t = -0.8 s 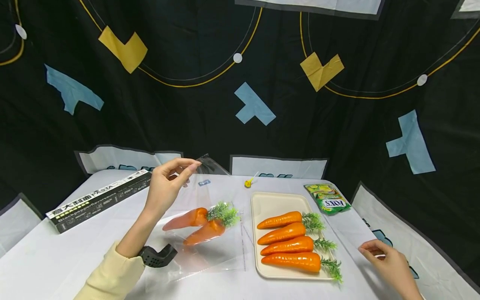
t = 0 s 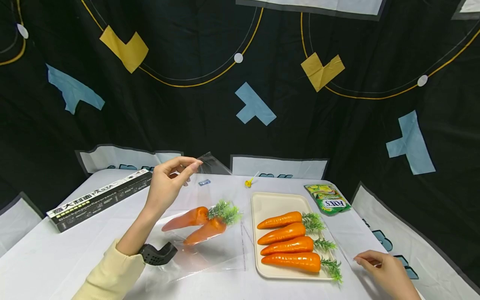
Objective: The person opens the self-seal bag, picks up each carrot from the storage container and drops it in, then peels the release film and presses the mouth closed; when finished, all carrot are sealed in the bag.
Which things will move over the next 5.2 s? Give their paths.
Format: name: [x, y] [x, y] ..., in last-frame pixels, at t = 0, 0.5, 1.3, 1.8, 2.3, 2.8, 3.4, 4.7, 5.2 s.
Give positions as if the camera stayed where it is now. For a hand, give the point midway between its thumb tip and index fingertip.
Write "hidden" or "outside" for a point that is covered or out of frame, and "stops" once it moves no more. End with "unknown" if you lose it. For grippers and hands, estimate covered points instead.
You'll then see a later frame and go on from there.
clear bag with two carrots: [200, 220] [202, 217] [222, 208] [225, 210] [223, 207] [219, 218] [218, 220] [219, 222] [219, 224]
left hand: [193, 165] [195, 163] [214, 151] [214, 157] [185, 165] [181, 175] [180, 178] [183, 185] [181, 187]
right hand: [347, 258] [343, 252] [276, 204] [264, 190] [265, 184] [257, 187] [258, 187] [253, 195] [255, 194]

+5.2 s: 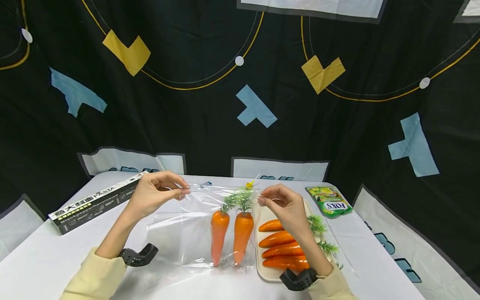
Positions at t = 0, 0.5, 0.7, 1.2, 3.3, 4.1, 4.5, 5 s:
clear bag with two carrots: [220, 227] [221, 226] [220, 226] [220, 226] [75, 248] [80, 255] [77, 255] [75, 257]
right hand: [256, 197] [256, 196] [255, 196] [253, 198] [127, 206] [137, 219] stops

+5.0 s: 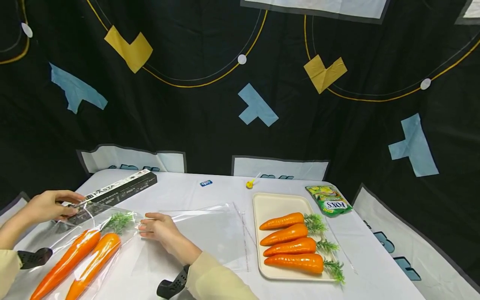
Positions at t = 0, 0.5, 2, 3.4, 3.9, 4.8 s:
left hand: [77, 204] [69, 196] [209, 236] [219, 243] [224, 227] [220, 212]
right hand: [141, 220] [174, 213] [249, 209] [242, 224] [242, 228] [248, 226]

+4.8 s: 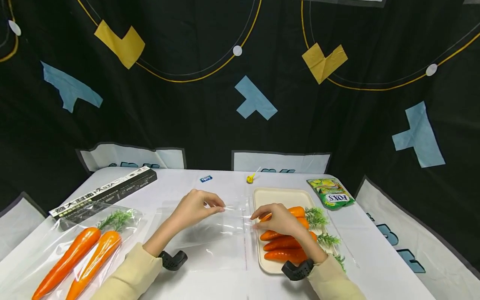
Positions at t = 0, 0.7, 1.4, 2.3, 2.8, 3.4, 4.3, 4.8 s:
orange carrot with green top: [290, 213] [286, 216] [284, 205] [265, 209] [243, 217] [235, 230] stops
right hand: [247, 222] [282, 208] [286, 200] [267, 206] [246, 214] [239, 219] [251, 221] [249, 222]

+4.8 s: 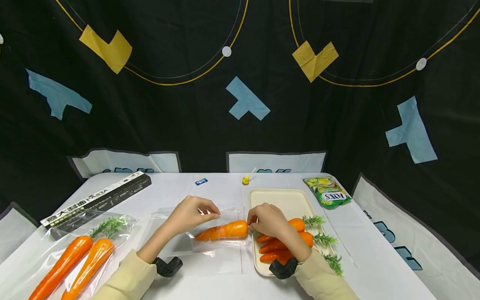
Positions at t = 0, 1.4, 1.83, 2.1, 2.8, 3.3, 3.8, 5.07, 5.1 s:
orange carrot with green top: [226, 231] [211, 226] stops
orange carrot with green top: [283, 231] [283, 231] [285, 231] [284, 230] [283, 218] [269, 214] [250, 227] [220, 233] [220, 233]
right hand: [244, 224] [261, 218] [286, 218] [288, 221] [288, 212] [276, 209] [256, 219] [237, 225] [239, 225]

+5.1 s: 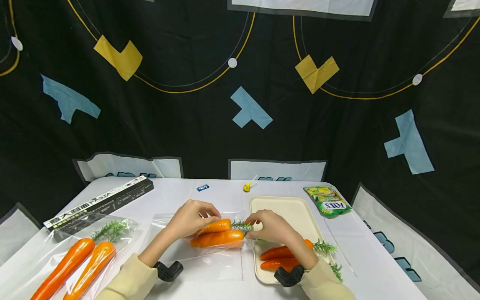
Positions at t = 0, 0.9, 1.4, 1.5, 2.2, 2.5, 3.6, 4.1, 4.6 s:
clear self-seal bag: [197, 243] [197, 244] [197, 243] [197, 243] [200, 238] [207, 236] [224, 209] [219, 207] [217, 208]
orange carrot with green top: [215, 227] [215, 227] [215, 227] [215, 227] [220, 224] [228, 221] [235, 213] [227, 212] [223, 215]
orange carrot with green top: [222, 238] [206, 240] [206, 240] [206, 240] [209, 239] [217, 239] [243, 217] [233, 222] [231, 223]
left hand: [214, 219] [218, 223] [222, 213] [221, 210] [225, 206] [223, 194] [200, 164] [195, 160] [195, 161]
right hand: [240, 230] [236, 231] [241, 253] [242, 254] [246, 246] [252, 231] [269, 182] stops

